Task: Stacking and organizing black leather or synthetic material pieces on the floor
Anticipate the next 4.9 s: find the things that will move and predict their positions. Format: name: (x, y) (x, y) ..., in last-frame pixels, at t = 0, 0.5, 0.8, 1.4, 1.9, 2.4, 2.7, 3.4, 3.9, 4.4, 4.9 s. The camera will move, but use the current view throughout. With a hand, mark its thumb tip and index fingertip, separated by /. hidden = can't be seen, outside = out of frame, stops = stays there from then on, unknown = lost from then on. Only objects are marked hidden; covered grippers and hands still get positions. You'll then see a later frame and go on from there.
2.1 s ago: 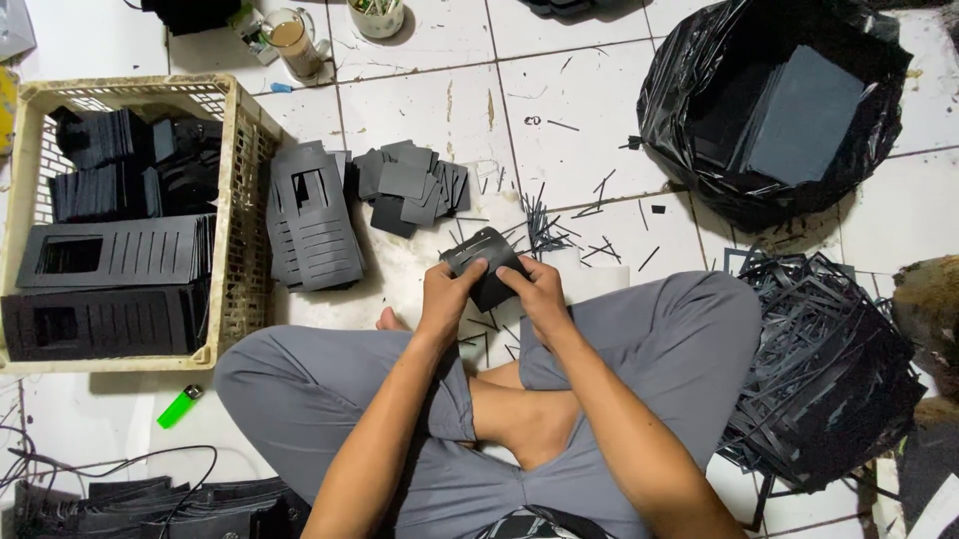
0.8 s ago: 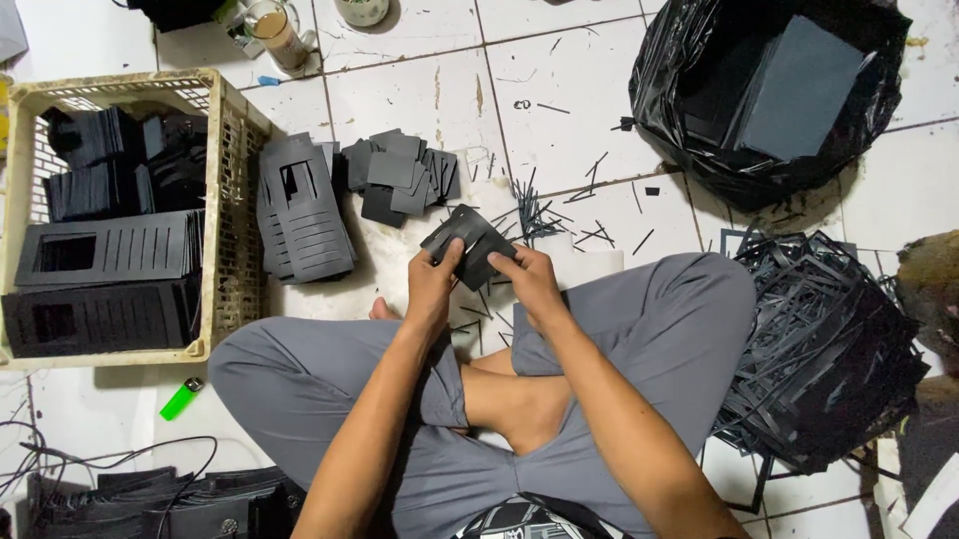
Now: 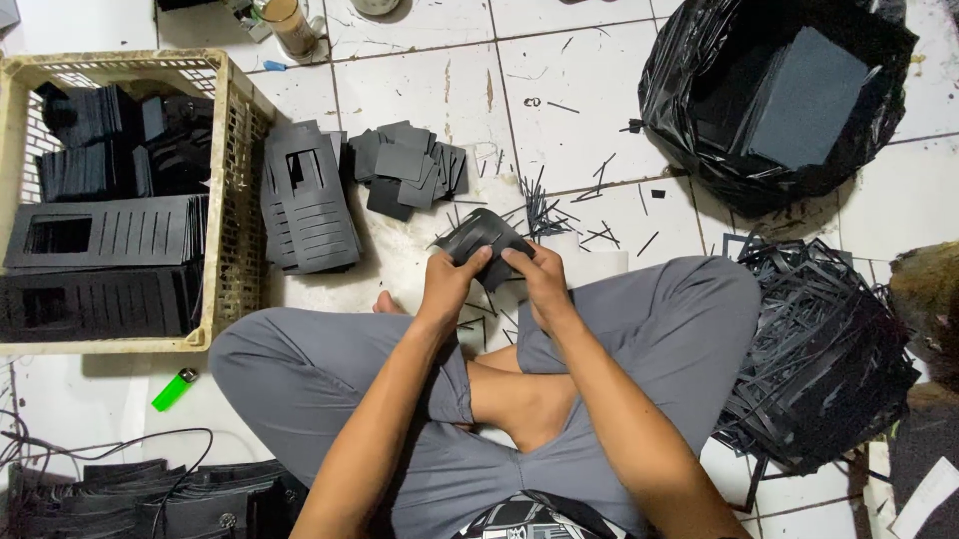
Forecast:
black slotted leather piece: (482, 243) (475, 243) (477, 238) (482, 237) (483, 233) (478, 230) (476, 224) (490, 224) (481, 220) (482, 219) (491, 224)
left hand: (490, 246)/(487, 253) (485, 246)/(481, 247) (495, 249)/(487, 254) (492, 249)/(487, 249) (475, 243)/(478, 235) (471, 243)/(474, 235) (466, 238)/(469, 232) (470, 229)/(481, 232) (460, 227)/(468, 222) (467, 230)/(475, 222) (472, 238)/(478, 230)
right hand: (505, 253)/(503, 254) (497, 251)/(499, 261) (503, 250)/(502, 252) (509, 254)/(506, 247) (509, 258)/(521, 225) (491, 255)/(489, 243) (490, 256)/(486, 240) (548, 222)/(543, 215) (533, 235)/(531, 221) (515, 247)/(515, 242) (514, 253)/(518, 245)

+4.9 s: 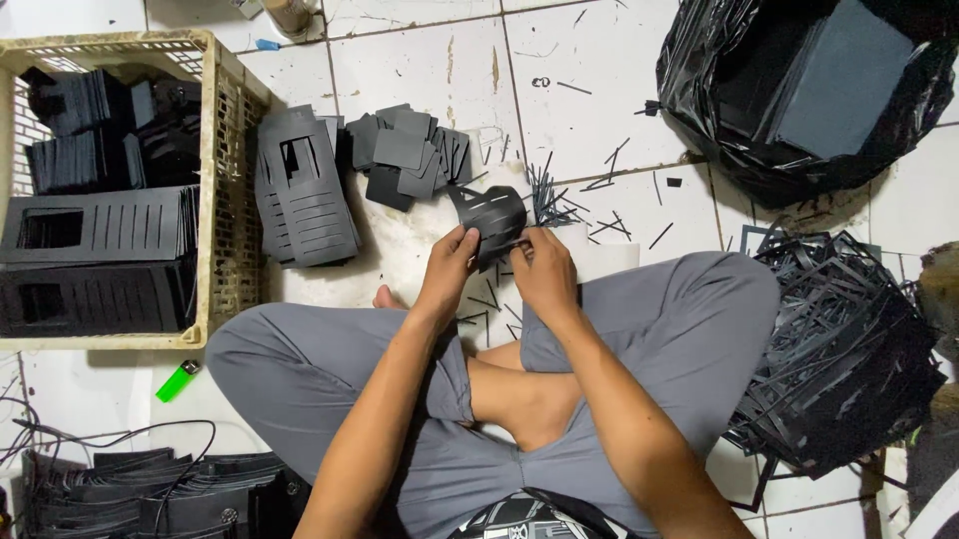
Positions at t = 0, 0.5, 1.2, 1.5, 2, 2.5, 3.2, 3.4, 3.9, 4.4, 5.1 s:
left hand: (473, 234)/(479, 225) (491, 242)/(483, 222) (493, 248)/(495, 242) (482, 238)/(490, 232) (483, 231)/(501, 236) (486, 244)/(487, 237) (488, 234)/(492, 228) (490, 235)/(494, 229) (490, 239)/(491, 232) (493, 245)/(496, 246) (482, 231)/(486, 232)
right hand: (516, 251)/(520, 243) (511, 246)/(517, 236) (511, 255)/(514, 261) (496, 266)/(501, 273) (506, 245)/(509, 235) (496, 266)/(499, 273) (518, 239)/(513, 235) (516, 232)/(532, 201) (500, 241)/(503, 239) (511, 243)/(507, 240) (547, 221)/(538, 223)

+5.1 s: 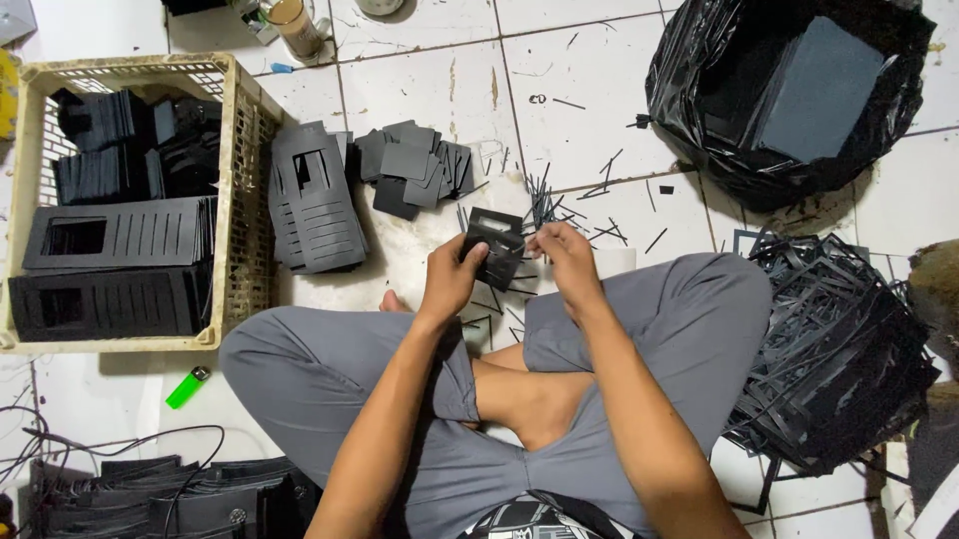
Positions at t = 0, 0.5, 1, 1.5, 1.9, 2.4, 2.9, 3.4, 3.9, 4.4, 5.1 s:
black slotted leather piece: (493, 246) (496, 247) (479, 236) (503, 258) (494, 241) (507, 243) (502, 250) (500, 248) (489, 247) (498, 237) (506, 264)
left hand: (482, 246)/(485, 247) (485, 247)/(484, 231) (465, 237)/(468, 233) (475, 240)/(487, 242) (479, 239)/(481, 230) (488, 244)/(494, 238) (497, 250)/(498, 249) (487, 242)/(493, 243) (467, 240)/(475, 240) (507, 259)/(496, 229) (500, 270)/(498, 239)
right hand: (542, 235)/(534, 237) (514, 252)/(520, 242) (538, 241)/(544, 241) (521, 255)/(514, 253) (524, 243)/(521, 237) (541, 231)/(534, 227) (508, 259)/(510, 248) (514, 249)/(509, 249) (499, 254)/(517, 213) (511, 254)/(515, 249) (541, 234)/(533, 232)

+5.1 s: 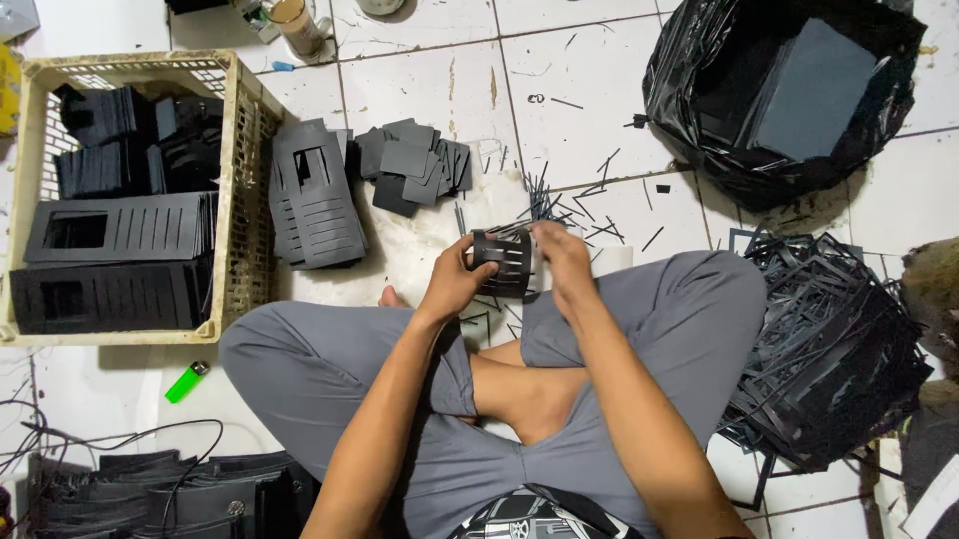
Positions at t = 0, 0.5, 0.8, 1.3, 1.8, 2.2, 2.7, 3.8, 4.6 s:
black slotted leather piece: (502, 262) (492, 265) (374, 230) (311, 189) hidden hidden hidden hidden hidden
stack of blue-grey and black leather sheets: (812, 91) (812, 91) (812, 91) (812, 91) (812, 91) (812, 91) (812, 91) (835, 99) (825, 106)
left hand: (496, 268)/(495, 237) (472, 247)/(475, 242) (345, 211)/(333, 194) (298, 205)/(266, 204) (420, 243)/(418, 221) (426, 249)/(429, 237) (620, 191)/(633, 171) (851, 82)/(791, 112) (863, 115)/(806, 131)
right hand: (537, 232)/(529, 231) (535, 229)/(521, 234) (522, 248)/(517, 247) (505, 259)/(501, 252) (550, 231)/(588, 205) (534, 234)/(561, 208) (825, 136)/(820, 146) (784, 212)/(775, 206) (792, 217)/(787, 207)

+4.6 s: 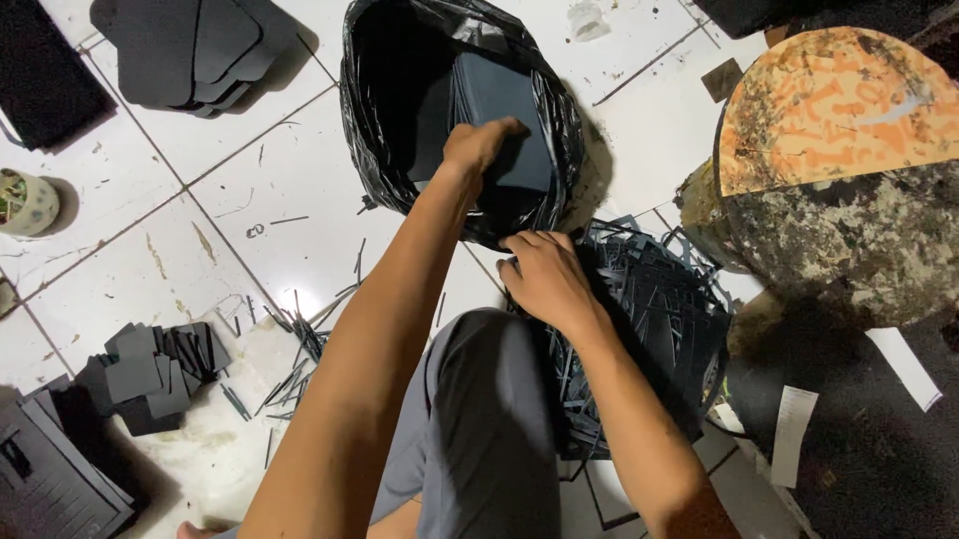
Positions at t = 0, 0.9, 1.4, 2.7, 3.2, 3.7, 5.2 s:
stack of blue-grey and black leather sheets: (502, 120) (387, 205) (318, 387) (309, 279) (318, 275) (305, 276) (330, 270)
left hand: (519, 128)/(499, 151) (331, 234)/(342, 225) (314, 427)/(305, 385) (328, 325)/(285, 299) (323, 318)/(292, 301) (285, 323)/(269, 306) (359, 318)/(350, 297)
right hand: (503, 261)/(504, 243) (497, 270)/(502, 266) (334, 354)/(372, 319) (333, 311)/(364, 285) (342, 320)/(359, 297) (315, 312)/(328, 275) (345, 259)/(380, 240)

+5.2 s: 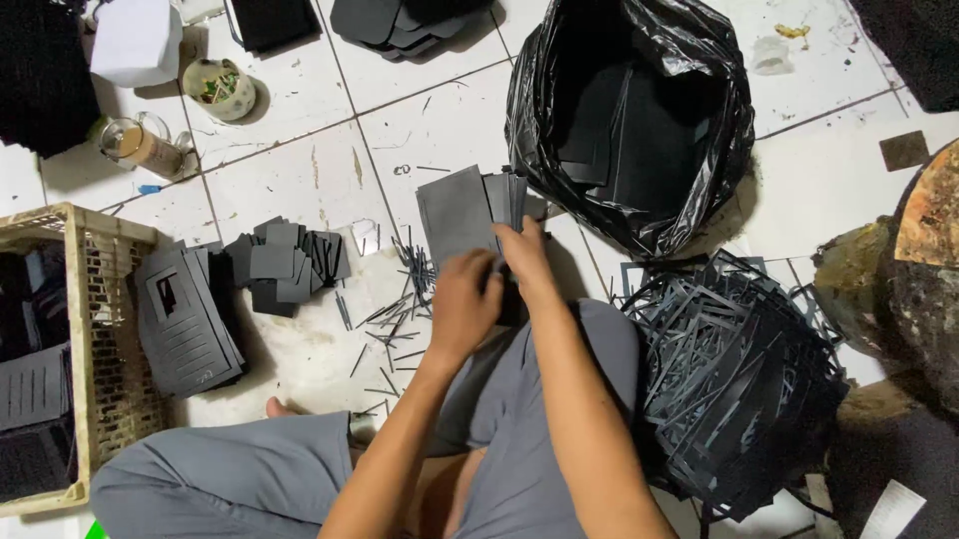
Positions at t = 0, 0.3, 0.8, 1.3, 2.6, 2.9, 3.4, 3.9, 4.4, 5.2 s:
stack of black slotted leather pieces: (187, 319) (187, 319) (187, 319) (187, 319) (183, 326) (172, 330) (210, 347) (321, 353) (320, 337) (333, 309)
stack of blue-grey and black leather sheets: (472, 228) (474, 245) (471, 241) (470, 249) (461, 247) stops
left hand: (500, 277)/(497, 257) (451, 261)/(428, 233) (459, 243)/(435, 221) (410, 291)/(394, 260) (170, 325)/(187, 333) (139, 335)/(168, 345) outside/(5, 389) (307, 388)/(294, 328) (283, 379)/(268, 321) (294, 349)/(263, 306)
right hand: (492, 222)/(519, 215) (494, 226)/(514, 208) (478, 228)/(510, 218) (494, 225)/(518, 211) (133, 355)/(207, 336) (137, 369)/(196, 336) (264, 386)/(268, 328) (360, 371)/(335, 311) (379, 352)/(350, 302) (378, 334)/(394, 269)

